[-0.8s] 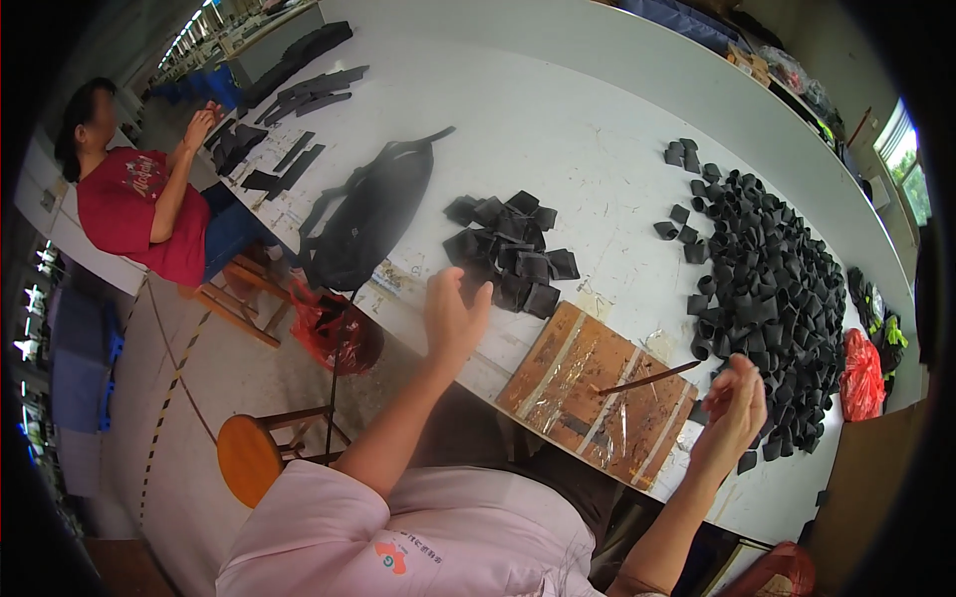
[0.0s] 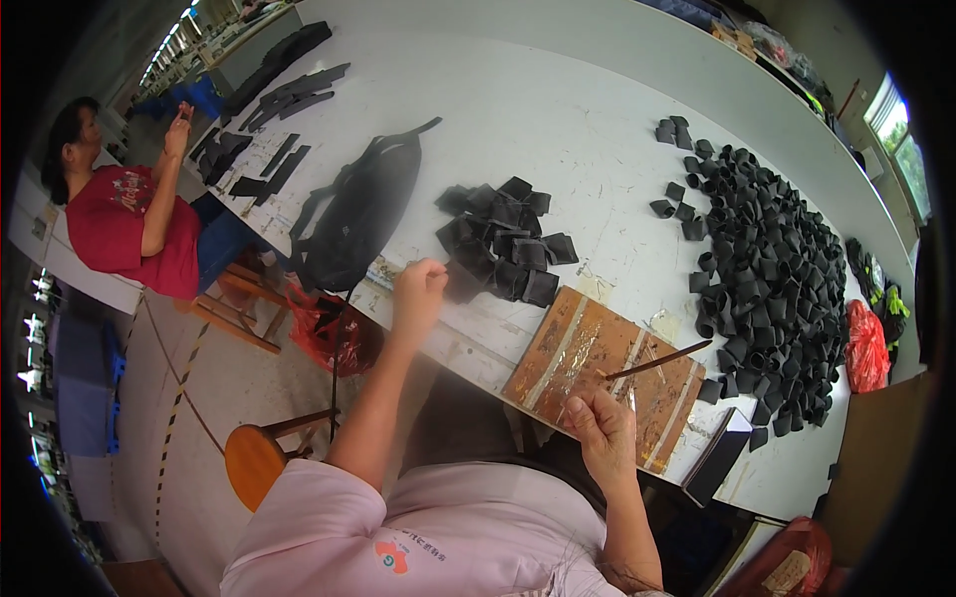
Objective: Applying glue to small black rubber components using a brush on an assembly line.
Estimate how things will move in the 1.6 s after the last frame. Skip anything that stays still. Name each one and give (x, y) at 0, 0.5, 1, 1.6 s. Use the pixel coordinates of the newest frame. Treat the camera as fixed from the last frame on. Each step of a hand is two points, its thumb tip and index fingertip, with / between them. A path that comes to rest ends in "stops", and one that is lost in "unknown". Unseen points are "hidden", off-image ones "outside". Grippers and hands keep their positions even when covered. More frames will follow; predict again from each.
small black rubber sleeve: (537, 337) (589, 386) (601, 393) (631, 389)
left hand: (443, 278)/(440, 273) (577, 371)/(574, 370) (599, 407)/(602, 401) (616, 375)/(621, 360)
right hand: (570, 404)/(569, 409) (592, 400)/(601, 392) (592, 413)/(612, 392) (656, 390)/(637, 402)

